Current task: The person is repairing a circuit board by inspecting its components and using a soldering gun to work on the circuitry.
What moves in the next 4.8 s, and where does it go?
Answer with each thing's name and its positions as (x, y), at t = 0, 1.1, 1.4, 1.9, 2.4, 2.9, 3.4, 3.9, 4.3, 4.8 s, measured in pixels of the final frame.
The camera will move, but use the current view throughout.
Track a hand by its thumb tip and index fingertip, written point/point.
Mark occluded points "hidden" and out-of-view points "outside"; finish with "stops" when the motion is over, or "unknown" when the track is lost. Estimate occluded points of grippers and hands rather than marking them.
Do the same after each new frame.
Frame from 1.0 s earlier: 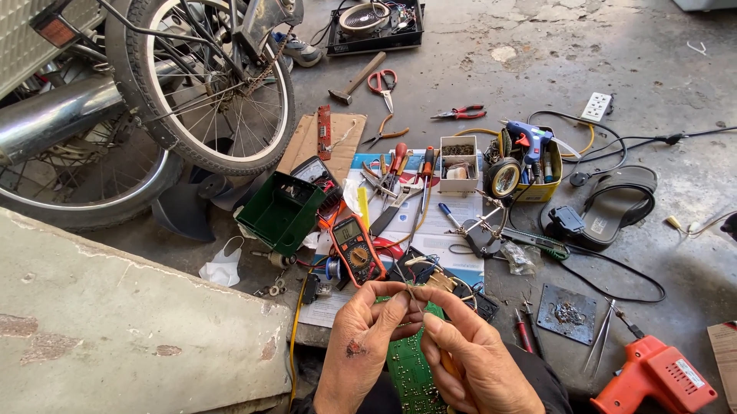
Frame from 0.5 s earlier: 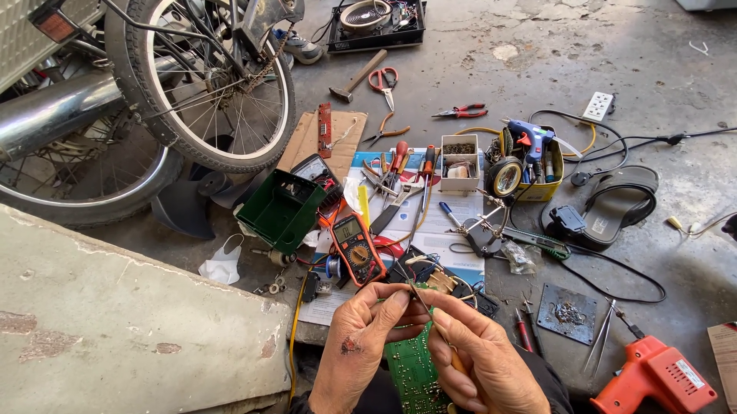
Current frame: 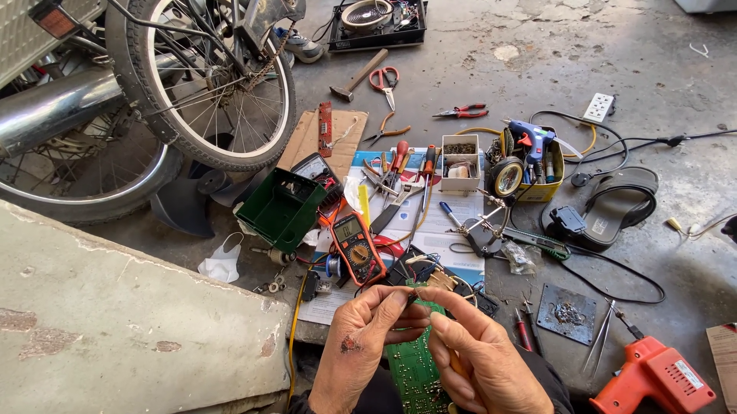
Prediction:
orange-handled knife: (450, 352) (451, 350) (446, 337) (447, 337) (465, 344) (464, 324) (522, 325) (713, 300) (699, 290) (699, 290)
small black electronic component: (411, 296) (414, 297) (413, 293) (414, 295) (418, 300) (427, 309) (388, 307) (361, 317) (335, 316) (310, 341)
left hand: (400, 296)/(417, 298) (405, 302)/(411, 295) (403, 300)/(410, 295) (405, 299)/(414, 300) (406, 300)/(416, 304) (416, 312)/(425, 311) (376, 311)/(387, 310) (347, 321)/(351, 320) (320, 321)/(321, 318) (302, 349)/(306, 338)
right hand: (443, 320)/(422, 292) (445, 314)/(423, 288) (448, 312)/(424, 288) (453, 309)/(428, 288) (457, 312)/(447, 275) (445, 326)/(443, 303) (521, 295)/(514, 282) (639, 294)/(641, 292) (525, 352)/(534, 335) (507, 284)/(508, 273)

